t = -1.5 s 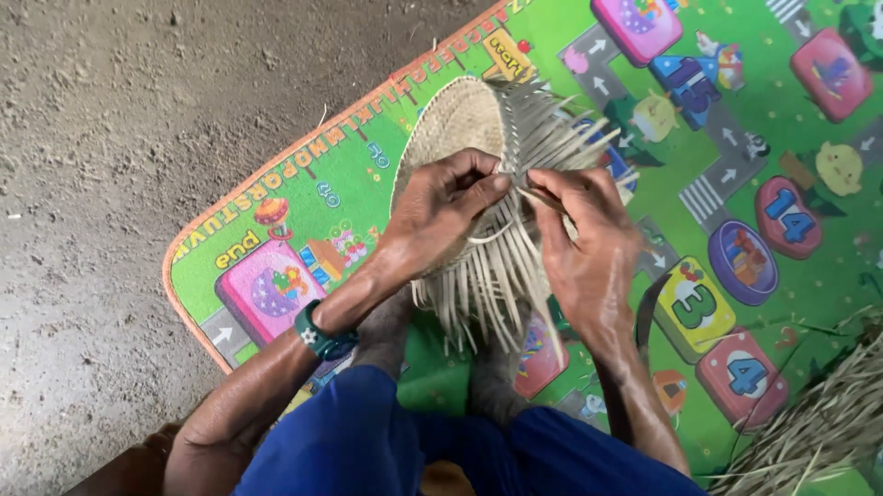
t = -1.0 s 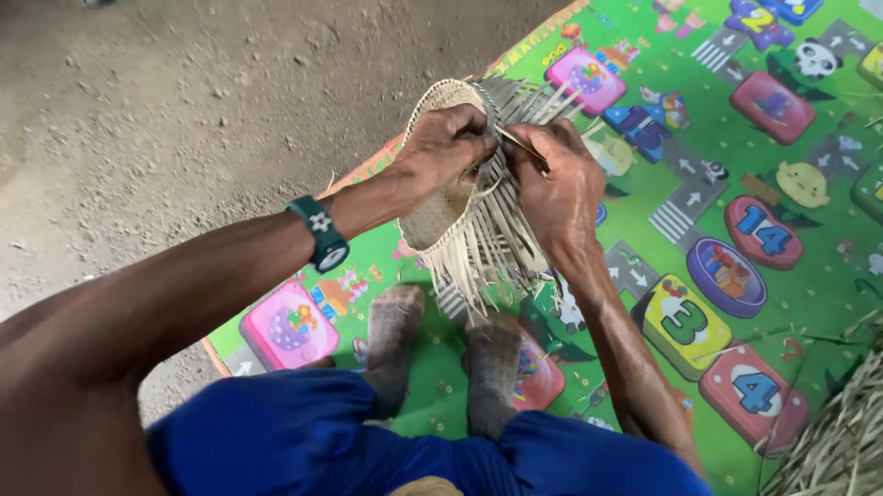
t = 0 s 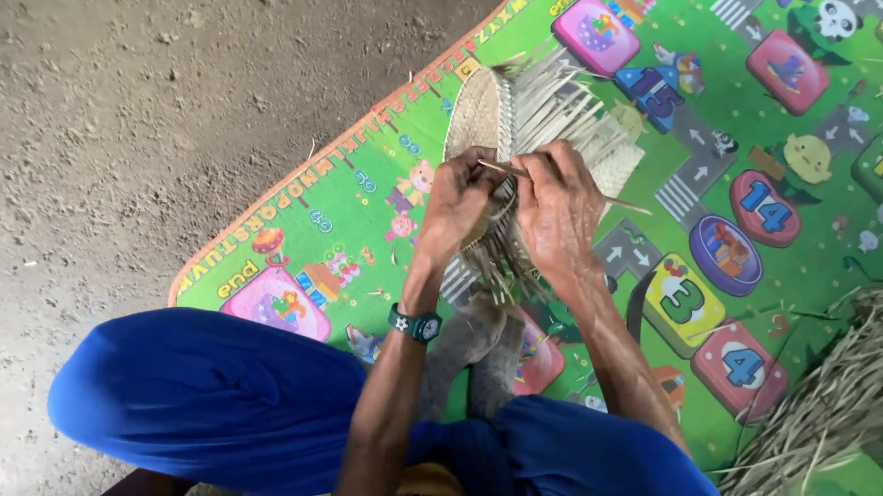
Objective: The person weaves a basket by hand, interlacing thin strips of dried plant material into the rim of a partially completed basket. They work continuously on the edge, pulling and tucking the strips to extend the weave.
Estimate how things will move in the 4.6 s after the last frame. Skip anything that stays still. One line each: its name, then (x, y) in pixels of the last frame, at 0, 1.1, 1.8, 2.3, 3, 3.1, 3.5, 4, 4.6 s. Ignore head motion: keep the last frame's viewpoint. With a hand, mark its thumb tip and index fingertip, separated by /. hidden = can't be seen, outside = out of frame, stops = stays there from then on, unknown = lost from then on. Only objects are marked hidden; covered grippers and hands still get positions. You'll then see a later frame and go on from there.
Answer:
woven straw basket: (531, 158) (549, 200) (557, 223) (547, 213) (552, 211) (552, 212) (540, 217) (513, 204) (507, 195)
thin wooden weaving stick: (563, 186) (668, 162) (677, 226) (651, 228) (676, 232) (675, 232) outside (623, 256) (610, 229)
left hand: (502, 169)/(508, 170) (513, 210)/(510, 199) (527, 234)/(521, 219) (521, 229)/(524, 215) (521, 226)/(519, 231) (522, 226)/(519, 230) (487, 213)/(490, 225) (480, 217)/(489, 192) (482, 217)/(484, 175)
right hand: (519, 167)/(519, 170) (643, 153)/(646, 153) (658, 220)/(663, 212) (623, 218)/(623, 210) (643, 216)/(647, 202) (640, 216)/(644, 204) outside (550, 235)/(515, 232) (564, 213)/(516, 205)

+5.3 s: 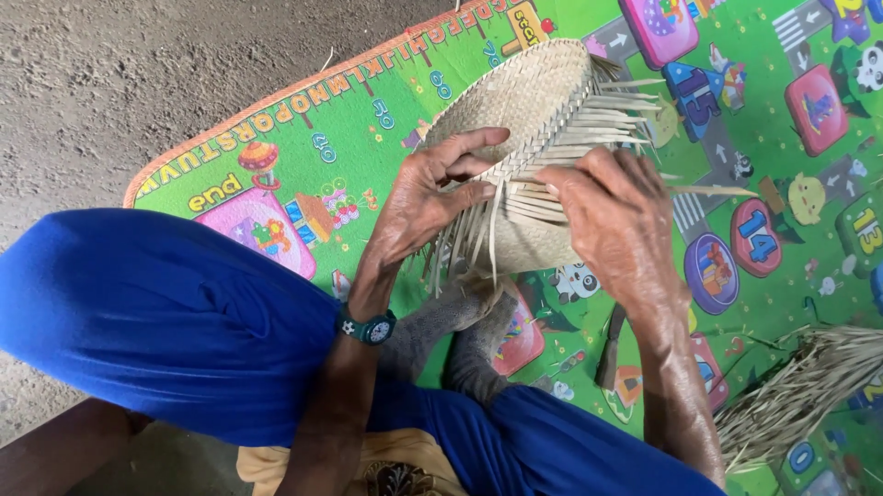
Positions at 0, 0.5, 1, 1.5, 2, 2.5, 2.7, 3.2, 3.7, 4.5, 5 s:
woven straw basket: (524, 158) (528, 162) (534, 169) (541, 181) (540, 184) (544, 184) (545, 184) (552, 186) stops
thin wooden weaving stick: (646, 189) (667, 205) (653, 220) (644, 228) (631, 216) (634, 217) (635, 218) (636, 225) (636, 225) (636, 225) (643, 225)
left hand: (500, 186)/(505, 136) (500, 180)/(512, 146) (508, 184)/(520, 135) (520, 197)/(535, 149) (515, 203)/(528, 175) (514, 208)/(530, 176) (527, 205)/(542, 184) (534, 197)/(532, 179) (503, 182)/(505, 162) (507, 182)/(507, 169) (496, 184)/(500, 178)
right hand: (556, 178)/(539, 172) (610, 205)/(532, 177) (582, 195)/(538, 190) (567, 203)/(564, 202) (559, 196)/(555, 181) (561, 197)/(558, 171) (564, 198)/(558, 172) (576, 194)/(557, 181) (562, 197)/(557, 194) stops

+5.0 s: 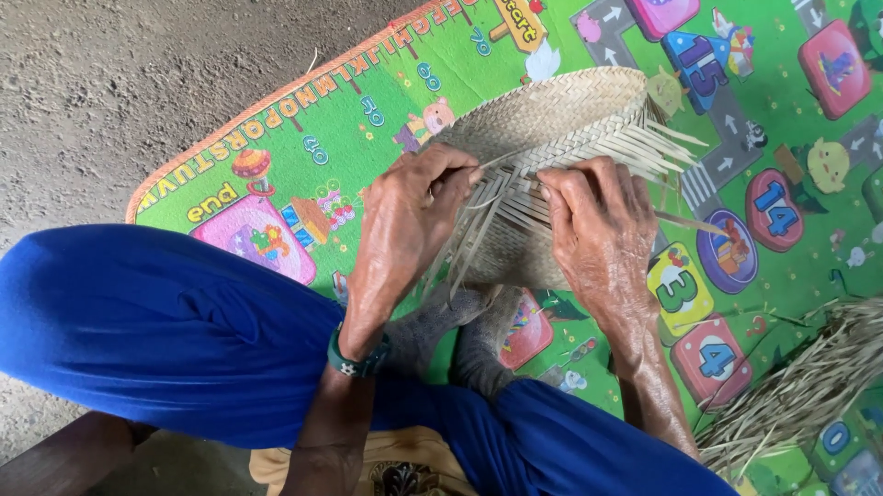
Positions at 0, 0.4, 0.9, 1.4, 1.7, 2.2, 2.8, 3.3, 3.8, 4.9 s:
thin wooden weaving stick: (629, 207) (634, 208) (634, 206) (632, 205) (628, 207) (618, 195) (600, 201) (606, 198) (639, 247) (589, 224)
left hand: (474, 175)/(477, 168) (474, 177)/(471, 183) (467, 183)/(466, 189) (477, 182)/(473, 184) (501, 182)/(492, 182) (484, 185)/(480, 188) (491, 190)/(483, 192) (482, 194)/(481, 204) (504, 184)/(497, 190) (524, 183)/(523, 183)
right hand: (549, 179)/(544, 179) (541, 185)/(547, 187) (536, 186)/(549, 190) (521, 195)/(563, 191) (525, 200)/(568, 183) (529, 195)/(565, 176) (514, 200)/(546, 186) (519, 198)/(551, 182) (564, 207)/(574, 215) (548, 184)/(545, 190)

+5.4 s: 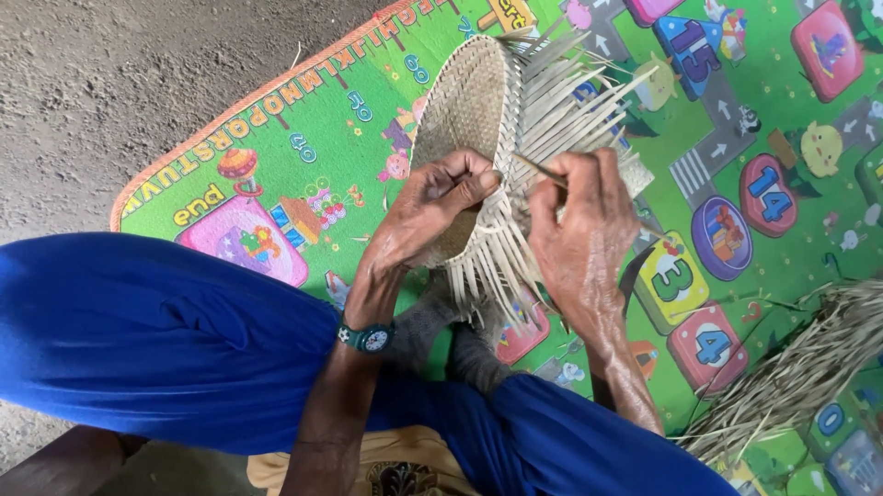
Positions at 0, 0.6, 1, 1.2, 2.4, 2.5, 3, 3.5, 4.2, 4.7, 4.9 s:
woven straw basket: (513, 163) (506, 164) (501, 162) (503, 165) (497, 167) (497, 169) (487, 170) (469, 168) (492, 233) (508, 217) (498, 213)
thin wooden weaving stick: (586, 196) (634, 147) (641, 142) (644, 142) (652, 103) (654, 105) (691, 99) (635, 132) (643, 185) (745, 228) (684, 219)
left hand: (495, 178)/(494, 191) (492, 178)/(489, 188) (497, 194)/(492, 195) (501, 200)/(494, 199) (518, 181)/(484, 196) (523, 183)/(492, 202) (471, 151)/(476, 168) (484, 150)/(499, 151) (504, 204)/(497, 217) (474, 156)/(501, 165) (479, 166)/(497, 179)
right hand: (561, 174)/(556, 173) (618, 128)/(620, 124) (626, 124)/(626, 123) (633, 118)/(631, 118) (632, 86)/(628, 86) (637, 83)/(632, 92) (700, 105)/(695, 88) (560, 155)/(573, 115) (554, 184)/(558, 181) (683, 196)/(660, 164) (579, 200)/(543, 189)

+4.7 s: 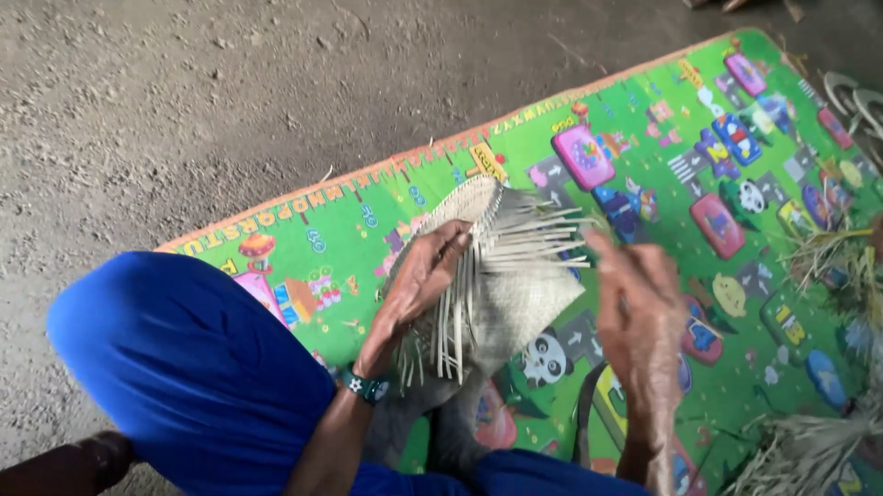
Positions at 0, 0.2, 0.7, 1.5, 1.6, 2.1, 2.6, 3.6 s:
woven straw basket: (490, 276) (483, 272) (487, 265) (492, 265) (492, 265) (478, 261) (484, 263) (488, 269)
thin wooden weaving stick: (648, 287) (610, 281) (587, 267) (612, 274) (614, 274) (607, 271) (616, 258) (577, 270)
left hand: (469, 229)/(487, 239) (471, 238)/(483, 249) (471, 237)/(487, 245) (481, 246)/(496, 246) (480, 247)/(494, 248) (476, 248)/(492, 245) (483, 259)/(498, 246) (483, 276)/(507, 248)
right hand: (609, 266)/(591, 241) (541, 266)/(516, 255) (529, 257)/(513, 248) (546, 271)/(519, 250) (547, 268)/(517, 248) (541, 263)/(512, 248) (551, 279)/(515, 256) (513, 262)/(511, 265)

